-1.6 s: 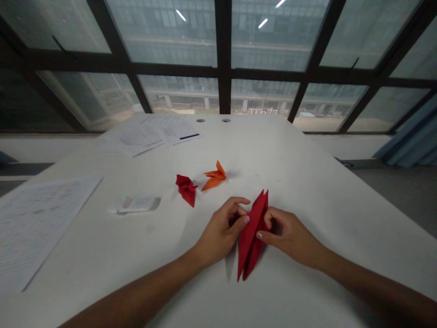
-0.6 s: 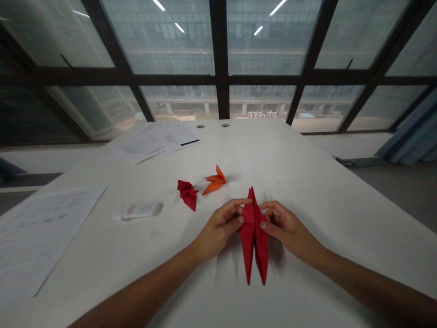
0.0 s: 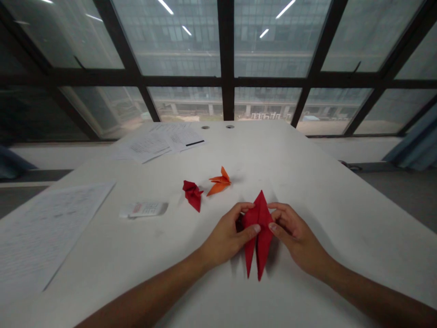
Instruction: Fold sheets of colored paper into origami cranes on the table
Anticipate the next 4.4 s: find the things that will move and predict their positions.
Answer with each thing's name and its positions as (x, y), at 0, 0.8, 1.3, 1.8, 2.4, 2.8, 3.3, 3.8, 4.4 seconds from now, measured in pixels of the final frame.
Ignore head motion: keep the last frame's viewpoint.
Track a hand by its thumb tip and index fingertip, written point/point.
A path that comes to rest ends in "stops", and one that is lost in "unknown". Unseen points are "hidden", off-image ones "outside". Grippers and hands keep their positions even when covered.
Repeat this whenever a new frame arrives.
large red origami paper: (259, 230) (259, 220) (254, 225) (261, 232) (256, 232) (262, 236) (257, 234) (259, 233) (260, 226)
left hand: (261, 227)/(257, 209) (255, 220)/(257, 225) (252, 217)/(254, 224) (260, 223)/(255, 228) (253, 216)/(250, 223) (258, 232)/(263, 229) (254, 215)/(253, 227) (254, 220)/(257, 202) (257, 240)/(259, 223)
right hand: (270, 222)/(267, 209) (278, 210)/(272, 205) (267, 224)/(264, 219) (269, 223)/(265, 223) (273, 232)/(269, 222) (269, 228)/(270, 209) (269, 230)/(269, 211) (280, 233)/(267, 223) (271, 234)/(273, 209)

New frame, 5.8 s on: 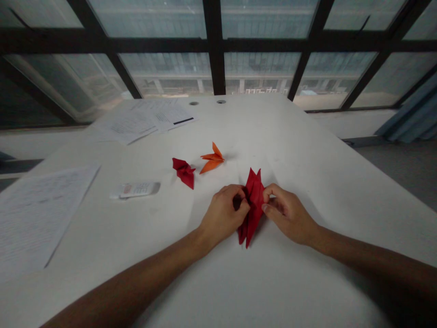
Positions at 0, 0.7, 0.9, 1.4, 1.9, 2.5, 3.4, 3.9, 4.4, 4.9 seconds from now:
large red origami paper: (252, 206) (253, 197) (250, 194) (253, 192) (252, 194) (248, 199) (243, 208) (242, 208) (248, 208) (250, 203)
left hand: (243, 203)/(245, 205) (236, 193)/(238, 197) (231, 188)/(233, 190) (230, 185)/(231, 186) (233, 191)/(241, 183) (232, 200)/(245, 192) (238, 201)/(239, 180) (235, 189)/(243, 201) (250, 204)/(246, 185) (256, 207)/(253, 198)
right hand: (264, 207)/(268, 206) (264, 195)/(262, 199) (266, 193)/(269, 200) (275, 189)/(282, 196) (278, 193)/(277, 198) (258, 209)/(260, 183) (258, 204)/(254, 202) (257, 205)/(257, 210) (254, 212)/(256, 212) (257, 209)/(257, 211)

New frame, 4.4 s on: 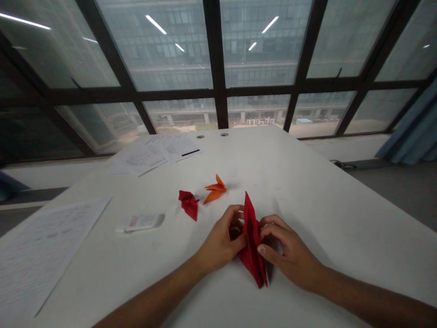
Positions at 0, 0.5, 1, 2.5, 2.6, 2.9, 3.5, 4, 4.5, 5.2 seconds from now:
large red origami paper: (252, 242) (254, 237) (254, 229) (258, 235) (261, 244) (270, 257) (265, 248) (260, 238) (259, 232) (253, 230)
left hand: (254, 237)/(249, 217) (260, 241)/(257, 231) (248, 220)/(253, 225) (242, 217)/(239, 229) (248, 223)/(243, 231) (254, 242)/(255, 241) (248, 238)/(254, 232) (242, 228)/(245, 221) (247, 230)/(246, 218) (230, 223)/(232, 209)
right hand: (258, 247)/(261, 247) (261, 243)/(261, 246) (263, 226)/(266, 237) (265, 231)/(263, 210) (263, 239)/(262, 210) (263, 235)/(263, 214) (277, 224)/(270, 219) (277, 228)/(266, 214) (268, 226)/(267, 218) (272, 219)/(273, 225)

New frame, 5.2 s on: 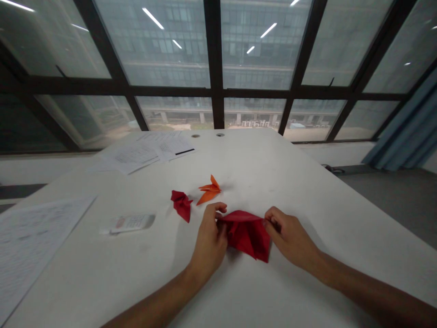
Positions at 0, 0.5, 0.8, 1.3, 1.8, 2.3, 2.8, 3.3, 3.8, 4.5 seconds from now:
large red origami paper: (247, 232) (251, 226) (249, 210) (247, 204) (249, 213) (251, 225) (258, 212) (253, 214) (255, 223) (254, 223)
left hand: (224, 225)/(226, 211) (223, 222)/(236, 223) (227, 218)/(232, 216) (238, 227)/(231, 205) (236, 221)/(235, 219) (222, 206)/(215, 210) (218, 210)/(215, 195) (247, 247)/(251, 217) (219, 231)/(238, 211) (245, 259)/(247, 229)
right hand: (266, 221)/(267, 227) (272, 215)/(265, 216) (272, 208)/(268, 207) (269, 219)/(269, 207) (264, 215)/(266, 212) (267, 208)/(266, 207) (273, 204)/(273, 187) (262, 225)/(255, 206) (266, 218)/(256, 209) (268, 216)/(255, 209)

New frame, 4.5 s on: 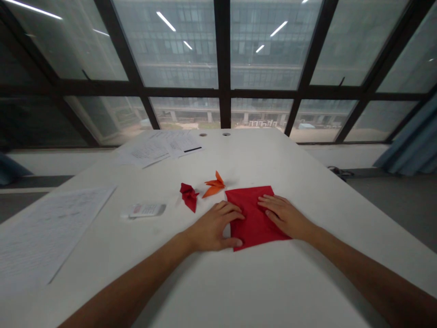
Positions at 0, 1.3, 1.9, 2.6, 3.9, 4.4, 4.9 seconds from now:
large red origami paper: (254, 217) (256, 202) (252, 206) (247, 209) (251, 210) (255, 207) (235, 217)
left hand: (243, 247)/(247, 222) (225, 204)/(226, 196) (230, 208)/(234, 211) (243, 227)/(242, 211) (251, 245)/(257, 225) (252, 250)/(255, 222) (228, 199)/(230, 207)
right hand: (268, 212)/(256, 205) (294, 197)/(272, 199) (275, 203)/(276, 185) (263, 227)/(254, 216) (263, 220)/(274, 197) (268, 209)/(276, 193) (253, 243)/(244, 224)

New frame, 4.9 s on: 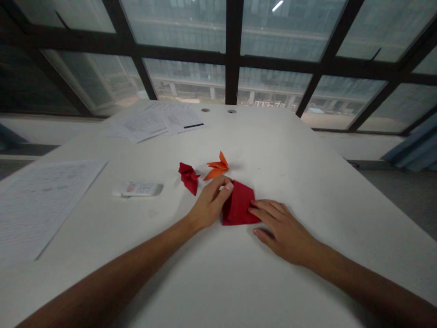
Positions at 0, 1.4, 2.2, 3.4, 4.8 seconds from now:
large red origami paper: (239, 204) (244, 207) (251, 203) (249, 200) (264, 187)
left hand: (233, 184)/(234, 193) (231, 184)/(231, 182) (241, 202)/(244, 198) (252, 224)/(251, 213) (243, 203)/(249, 181)
right hand: (257, 231)/(248, 212) (262, 220)/(261, 221) (272, 207)/(272, 212) (262, 224)/(254, 212) (284, 188)/(282, 177)

